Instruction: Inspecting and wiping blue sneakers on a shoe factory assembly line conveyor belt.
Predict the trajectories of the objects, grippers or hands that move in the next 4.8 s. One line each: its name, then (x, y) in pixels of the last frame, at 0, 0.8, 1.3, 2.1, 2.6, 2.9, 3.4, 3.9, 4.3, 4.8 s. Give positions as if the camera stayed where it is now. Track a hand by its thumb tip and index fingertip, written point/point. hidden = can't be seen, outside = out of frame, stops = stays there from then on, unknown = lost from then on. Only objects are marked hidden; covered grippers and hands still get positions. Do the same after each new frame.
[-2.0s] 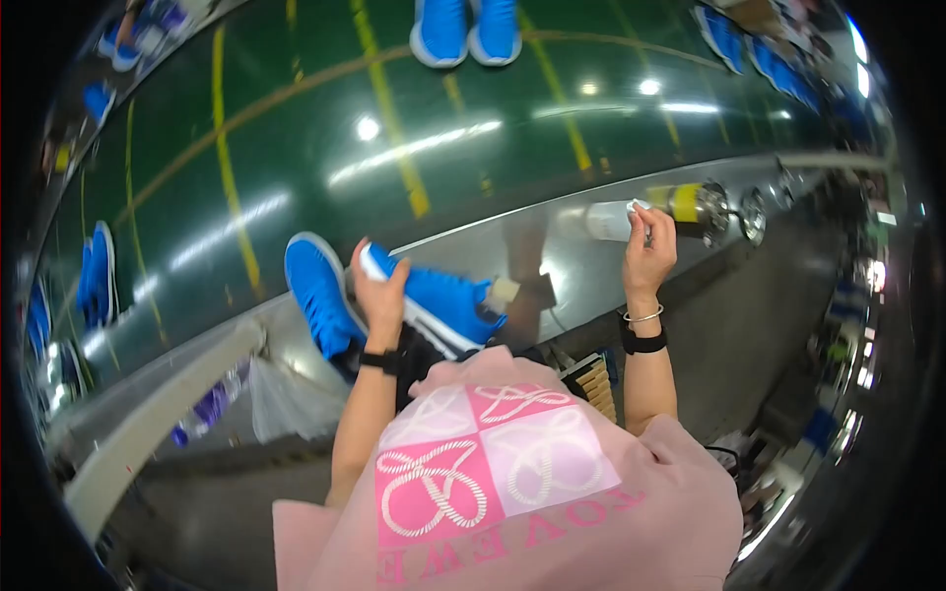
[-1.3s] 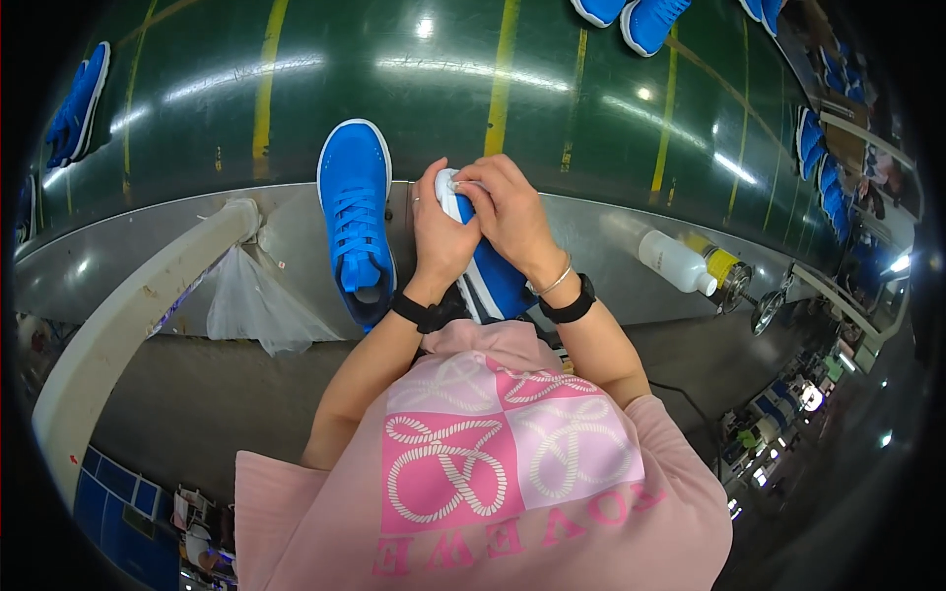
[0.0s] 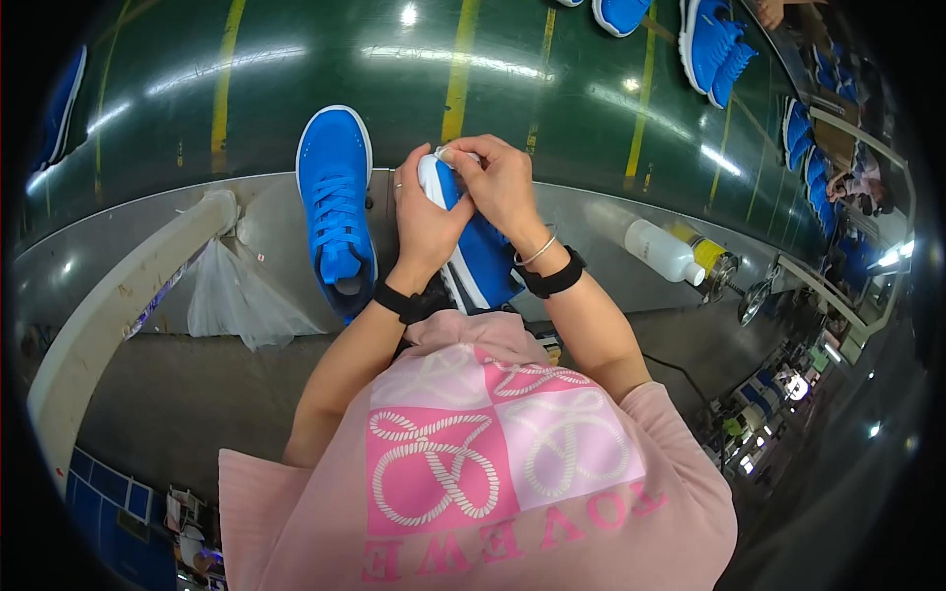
blue sneaker with white sole: (473, 248) (472, 251) (473, 254) (474, 248) (473, 250) (472, 249) (466, 248) (479, 254) (489, 262) (479, 237)
small white wiping cloth: (440, 152) (436, 155) (439, 166) (441, 163) (442, 162) (437, 155) (455, 185) (552, 220) (568, 243) (577, 243)
left hand: (471, 193)/(426, 147) (472, 190)/(427, 145) (471, 191)/(428, 146) (472, 188)/(427, 141) (465, 192)/(427, 146) (464, 191)/(427, 145) (458, 194)/(417, 149) (479, 233)/(446, 160) (492, 248)/(467, 175) (484, 213)/(466, 139)
right hand: (451, 155)/(451, 148) (448, 160)/(446, 152) (447, 171)/(447, 163) (443, 150)/(444, 146) (455, 166)/(453, 160) (446, 164)/(444, 156) (469, 188)/(468, 182) (554, 224)/(553, 219) (565, 245)/(569, 237) (505, 289)/(504, 244)

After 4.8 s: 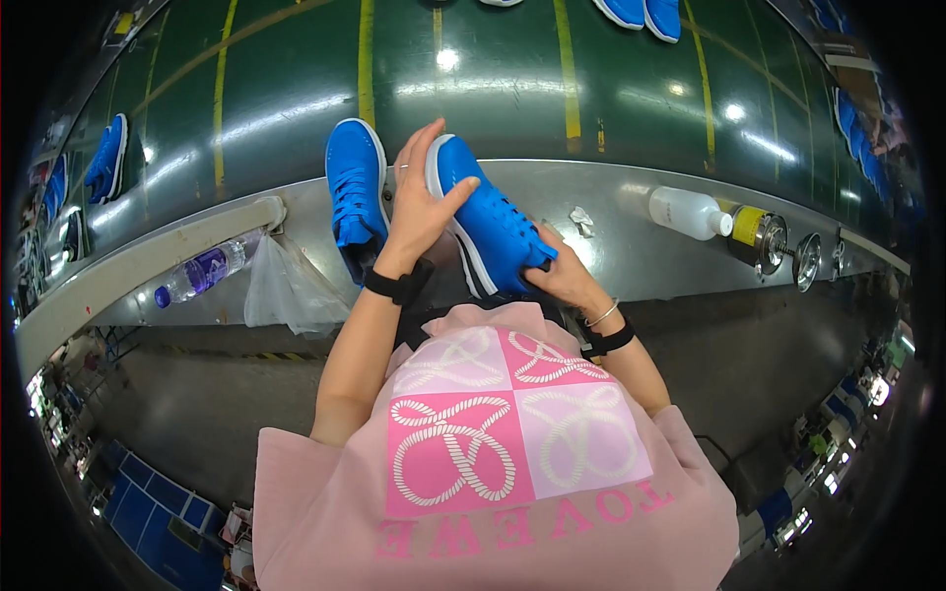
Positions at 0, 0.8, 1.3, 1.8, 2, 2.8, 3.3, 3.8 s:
blue sneaker with white sole: (488, 219) (409, 209) (394, 163) (299, 43) (304, 33) (291, 45) stops
blue sneaker with white sole: (356, 197) (346, 196) (334, 146) (253, 52) (253, 43) (246, 61) stops
blue sneaker with white sole: hidden outside outside outside outside outside (441, 5) (457, 170)
blue sneaker with white sole: outside outside outside outside outside outside (489, 51) (415, 222)
left hand: (471, 184)/(441, 123) (395, 273)/(356, 235) (361, 207)/(351, 152) (283, 80)/(267, 65) (279, 77)/(267, 58) outside (467, 76)/(462, 33) (450, 280)/(465, 269)
right hand: (521, 268)/(515, 225) (434, 269)/(436, 216) (471, 213)/(465, 215) (477, 218)/(471, 221) (480, 220)/(475, 221) (487, 234)/(483, 230) (496, 217)/(489, 217) (515, 194)/(515, 173)

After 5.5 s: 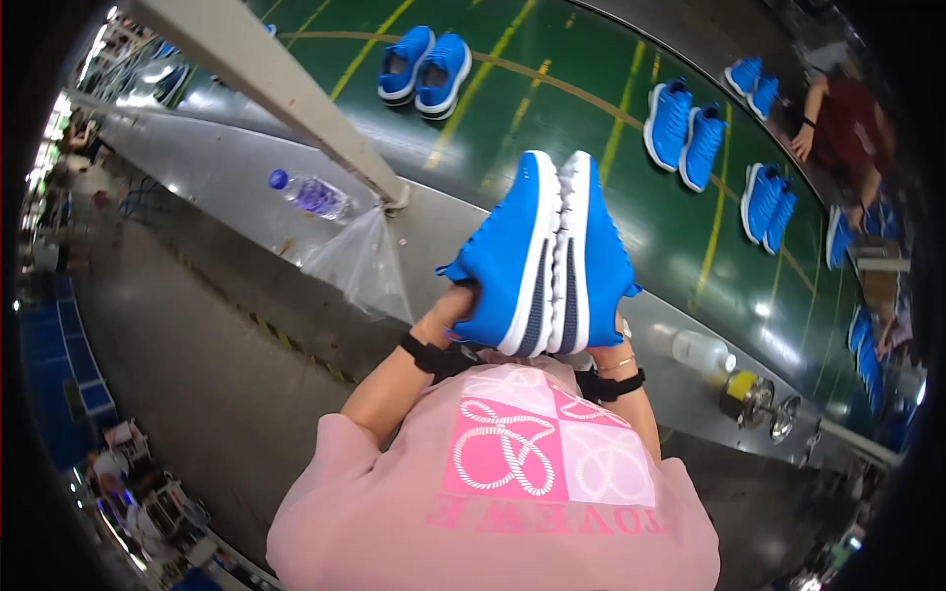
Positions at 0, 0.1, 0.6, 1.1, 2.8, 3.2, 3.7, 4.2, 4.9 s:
blue sneaker with white sole: (594, 254) (591, 259) (582, 259) (593, 261) (610, 252) (604, 250) (591, 247) (564, 261) (564, 260)
blue sneaker with white sole: (510, 254) (506, 254) (503, 246) (503, 243) (520, 218) (519, 216) (516, 221) (507, 254) (501, 256)
left hand: (486, 273)/(506, 270) (488, 275)/(505, 271) (472, 273)/(494, 267) (468, 270)/(487, 265) (503, 271)/(498, 224) (507, 274)/(495, 220) (505, 273)/(502, 227) (479, 245)/(479, 231) (469, 239)/(473, 240)
right hand: (590, 258)/(576, 252) (594, 261)/(580, 254) (589, 261)/(574, 254) (612, 295)/(590, 277) (614, 306)/(641, 276) (610, 308)/(635, 274) (587, 304)/(607, 269) (579, 281)/(594, 261) (587, 274)/(588, 260)

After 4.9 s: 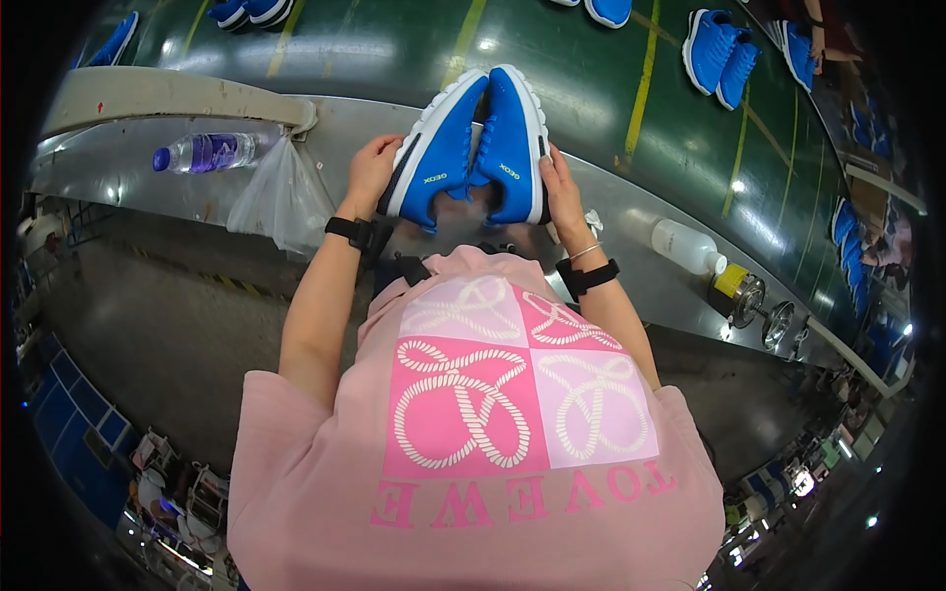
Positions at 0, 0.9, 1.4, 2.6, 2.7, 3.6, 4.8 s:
blue sneaker with white sole: (513, 145) (523, 148) (523, 150) (493, 133) (492, 109) outside outside
blue sneaker with white sole: (436, 151) (451, 155) (452, 150) (428, 115) (425, 100) (290, 0) (290, 0)
left hand: (394, 138)/(402, 139) (417, 133)/(455, 139) (419, 130)/(457, 140) (466, 205)/(457, 172) (461, 166)/(448, 141) (364, 54)/(348, 20) (188, 80)/(190, 59)
right hand: (542, 160)/(543, 142) (559, 149)/(522, 146) (551, 156)/(508, 156) (819, 538)/outside (834, 551)/outside unknown

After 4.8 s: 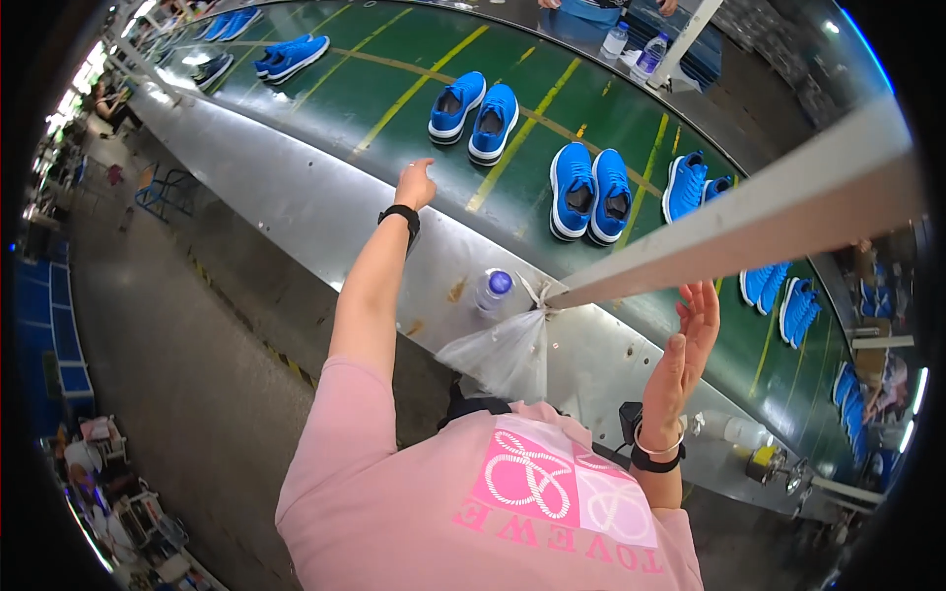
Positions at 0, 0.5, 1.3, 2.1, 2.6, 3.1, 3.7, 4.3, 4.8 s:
blue sneaker with white sole: (457, 106) (457, 106) (341, 197) (428, 400) (430, 399) (433, 391) (439, 397) (462, 414) (472, 418)
left hand: (425, 179)/(431, 159) (433, 138)/(443, 112) (379, 234)/(355, 214) (517, 430)/(478, 421) (518, 430)/(473, 418) (508, 425)/(460, 410) (497, 427)/(465, 402) (486, 436)/(473, 417) (500, 451)/(489, 431)
right hand: (677, 335)/(705, 281) (642, 275)/(706, 264) (639, 286)/(667, 262) (521, 408)/(500, 355) (522, 405)/(498, 356) (511, 394)/(486, 361) (489, 382)/(475, 363) (505, 390)/(489, 376) (519, 429)/(498, 399)

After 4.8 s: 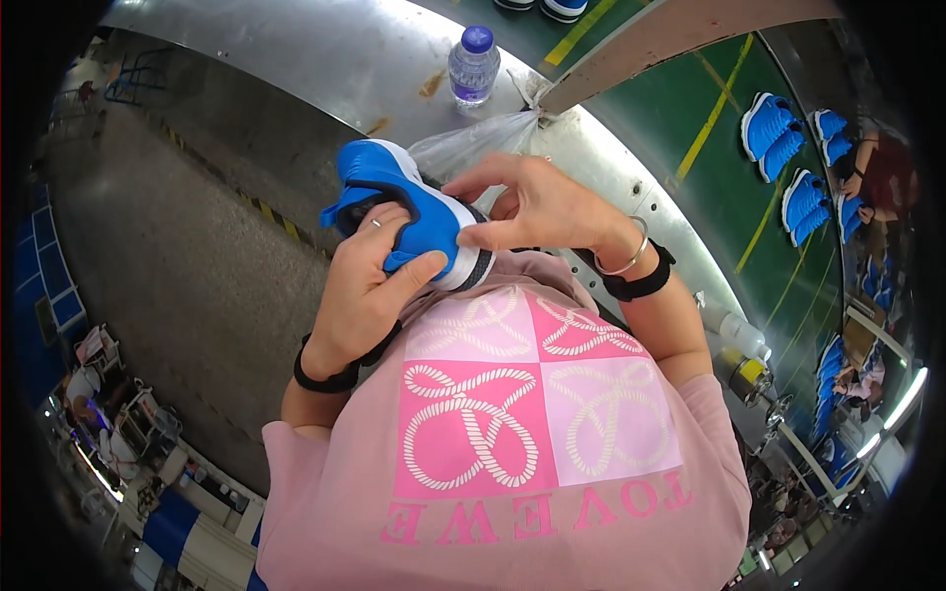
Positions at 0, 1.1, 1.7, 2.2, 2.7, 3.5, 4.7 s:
blue sneaker with white sole: (409, 214) (388, 181) (366, 163) (344, 162) (552, 239) (632, 293) (624, 307)
small white wiping cloth: (700, 305) (700, 305) (700, 305) (700, 305) (700, 305) (681, 310) (653, 324)
left hand: (441, 262)/(430, 233) (424, 250)/(410, 210) (432, 244)/(402, 203) (386, 229)/(359, 192) (533, 251)/(537, 214) (644, 299)/(634, 286) (643, 316)/(615, 314)
right hand: (475, 234)/(451, 194) (487, 208)/(446, 167) (460, 189)/(430, 140) (446, 208)/(406, 141) (657, 277)/(667, 269) (662, 302)/(664, 291) (638, 318)/(635, 311)

